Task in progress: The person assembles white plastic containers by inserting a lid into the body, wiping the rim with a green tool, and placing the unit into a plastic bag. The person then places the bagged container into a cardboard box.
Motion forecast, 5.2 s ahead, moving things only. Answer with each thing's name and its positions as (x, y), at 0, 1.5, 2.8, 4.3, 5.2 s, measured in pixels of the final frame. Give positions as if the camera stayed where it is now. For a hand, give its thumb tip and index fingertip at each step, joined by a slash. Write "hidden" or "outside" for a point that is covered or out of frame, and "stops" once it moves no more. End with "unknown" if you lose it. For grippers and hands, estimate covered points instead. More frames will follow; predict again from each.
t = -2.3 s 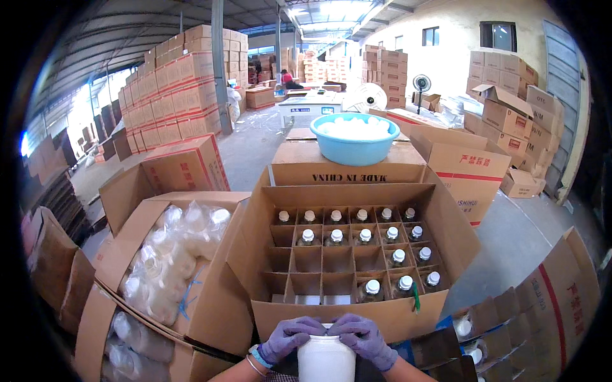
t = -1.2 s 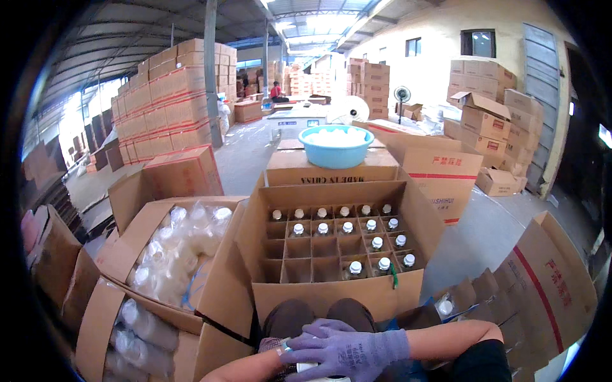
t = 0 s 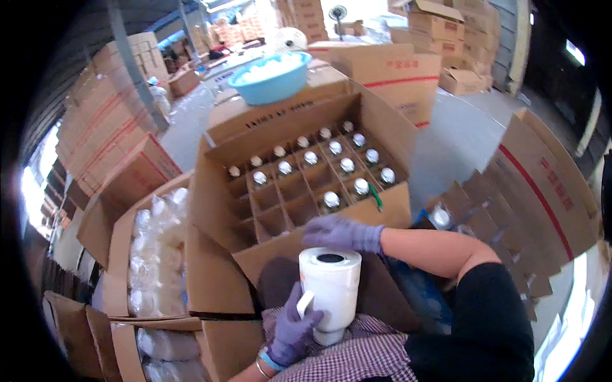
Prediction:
white thermos jug with handle: (330, 291) (338, 297) (322, 285) (322, 285) (302, 301)
white round base lid with black center: (330, 258) (342, 262) (311, 247) (311, 247) hidden
green-handled tool: (376, 197) (340, 218) (384, 195) stops
clear plastic bag: (179, 199) (179, 199) (147, 185) (285, 223) (279, 242)
left hand: (323, 313)/(303, 284) (327, 321)/(306, 292) (127, 153)/(150, 154) (295, 274)/(280, 266) (271, 288)/(269, 295)
right hand: (321, 237)/(319, 228) (346, 226)/(353, 220) (381, 192)/(383, 168) (340, 250)/(337, 242) (327, 275)/(327, 269)

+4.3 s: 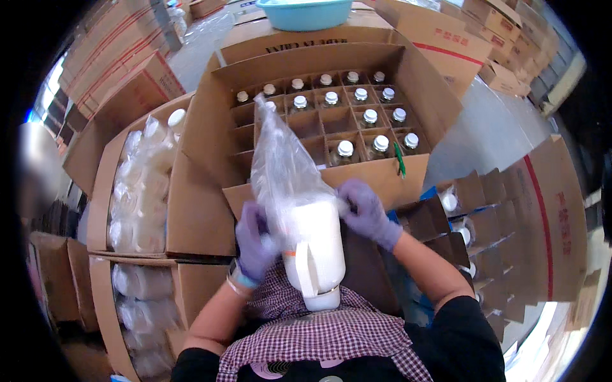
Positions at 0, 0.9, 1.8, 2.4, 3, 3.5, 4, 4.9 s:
white thermos jug with handle: (314, 250) (286, 256) (384, 194) (425, 220) hidden hidden hidden hidden
clear plastic bag: (285, 167) (256, 179) (380, 139) (427, 210) hidden hidden hidden hidden
clear plastic bag: hidden hidden hidden hidden (115, 235) (130, 238) (88, 205) (145, 208)
left hand: (286, 229)/(269, 216) (255, 240)/(252, 245) (377, 210)/(379, 207) (404, 284)/(412, 263) (174, 230)/(168, 217) (133, 236)/(111, 237) (87, 201)/(85, 197) (124, 225)/(122, 223)
right hand: (340, 208)/(338, 198) (320, 235)/(321, 227) (367, 269)/(404, 243) (441, 221)/(449, 212) (408, 218)/(413, 209) (433, 207)/(443, 201) (424, 200)/(431, 191) (410, 206)/(412, 194)

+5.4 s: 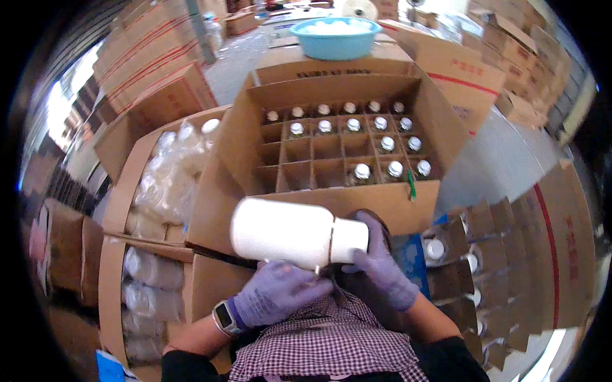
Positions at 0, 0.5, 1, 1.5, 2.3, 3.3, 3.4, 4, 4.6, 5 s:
white thermos jug with handle: (287, 234) (265, 241) (274, 229) (318, 201) (338, 194) (345, 250) (344, 256) (317, 242) (292, 270) (282, 264)
white cup-shaped cap: (350, 241) (368, 163) (366, 174) stops
white round base lid with black center: (238, 227) (226, 238) (223, 225) (265, 186) hidden (334, 172) stops
silver glass liner with white stopper: (273, 117) (273, 117) (273, 117) (273, 117) (265, 120) (281, 284) (279, 288) (301, 270) (323, 251) (324, 252)
left hand: (294, 284)/(313, 273) (223, 253)/(237, 243) (215, 243)/(229, 229) (258, 200)/(267, 191) (277, 119)/(270, 115) (295, 283)/(283, 219) (292, 289)/(285, 230) (264, 233)/(281, 213) (304, 283)/(295, 233) (292, 286)/(272, 236)
right hand: (351, 255)/(360, 218) (363, 175)/(380, 149) (322, 248)/(315, 222) (375, 222)/(382, 194) (376, 217)/(399, 197) (401, 220)/(396, 194) (395, 225)/(391, 199) (373, 257)/(388, 213) (319, 294)/(342, 230) (312, 284)/(340, 227)

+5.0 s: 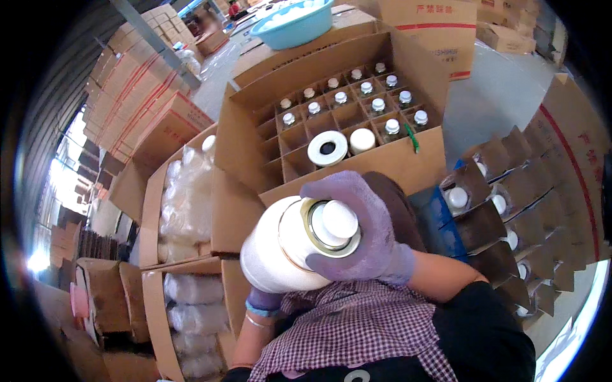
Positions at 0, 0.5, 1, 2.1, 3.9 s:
white thermos jug with handle: (289, 245) (254, 227) (265, 208) (338, 222) (338, 222)
white cup-shaped cap: (362, 140) (365, 142) (319, 190) (349, 265) (349, 265)
white round base lid with black center: (327, 148) (327, 148) (327, 148) (301, 162) (297, 143)
silver glass liner with white stopper: (333, 224) (258, 193) hidden hidden hidden
left hand: (311, 266)/(281, 222) (225, 257)/(239, 240) (237, 237)/(244, 221) (282, 168)/(284, 153) (319, 177)/(297, 140)
right hand: (307, 255)/(312, 192) (366, 148)/(365, 128) (336, 202)/(307, 168) (312, 132)/(311, 140) (306, 163)/(294, 138)

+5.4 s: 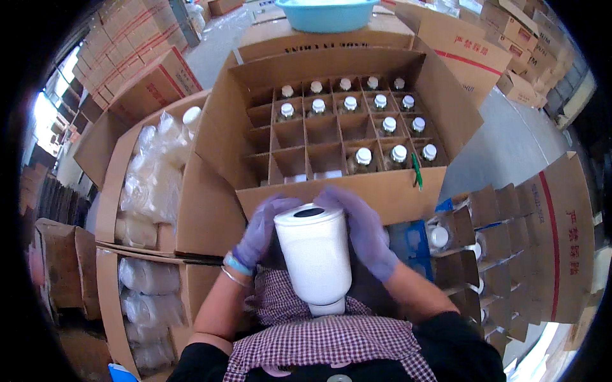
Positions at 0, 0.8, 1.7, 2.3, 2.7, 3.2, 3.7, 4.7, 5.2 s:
green-handled tool: (418, 171) (418, 171) (418, 171) (432, 160) (408, 291) (322, 299) (374, 326) (353, 278) (410, 177)
white thermos jug with handle: (316, 258) (339, 267) (327, 295) (329, 263) (329, 290) (335, 306) (333, 305) (338, 299) (344, 265)
white round base lid with black center: (309, 213) (335, 231) (335, 274) (334, 224) (338, 262) (355, 296) (352, 294) (354, 287) (355, 231)
left hand: (286, 219)/(292, 206) (316, 278)/(302, 238) (308, 285)/(304, 255) (304, 260)/(311, 231) (312, 270)/(327, 244) (327, 282)/(352, 260) (323, 286)/(348, 260) (311, 296)/(336, 251) (326, 278)/(311, 241)
right hand: (342, 217)/(322, 208) (321, 270)/(303, 233) (323, 304)/(298, 264) (425, 156)/(430, 157) (402, 274)/(392, 266) (387, 309)/(363, 317) (384, 300)/(365, 298) (385, 296)/(376, 296) (393, 169)/(398, 166)

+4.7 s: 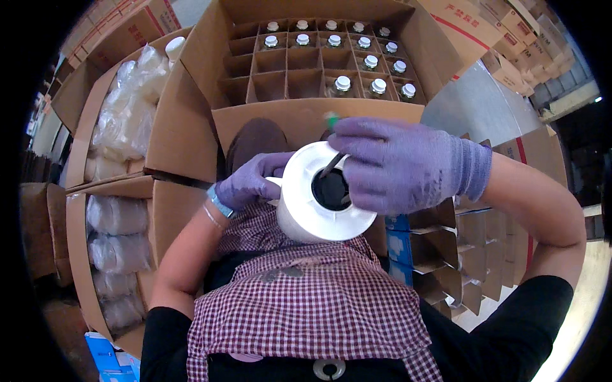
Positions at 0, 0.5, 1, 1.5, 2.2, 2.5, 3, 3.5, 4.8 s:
green-handled tool: (337, 143) (388, 84) (388, 109) (390, 103) stops
white thermos jug with handle: (314, 205) (320, 173) (300, 157) (300, 157) (300, 157) (300, 157) (300, 157) (300, 157) hidden
white round base lid with black center: (331, 190) (331, 135) (302, 112) (302, 112) (302, 112) (302, 112) (302, 112) (302, 112) hidden
clear plastic bag: hidden hidden (92, 128) (103, 143) (95, 55) outside (248, 37) (307, 108) hidden
left hand: (286, 195)/(311, 157) (301, 182)/(284, 151) (202, 126)/(192, 107) (99, 131)/(89, 161) unknown
right hand: (368, 189)/(359, 186) (370, 84)/(374, 86) (391, 99)/(400, 93) (415, 123)/(420, 115) (377, 80)/(381, 62) (188, 83)/(223, 15) (301, 56)/(305, 40) (334, 187)/(333, 177) (418, 191)/(436, 188)

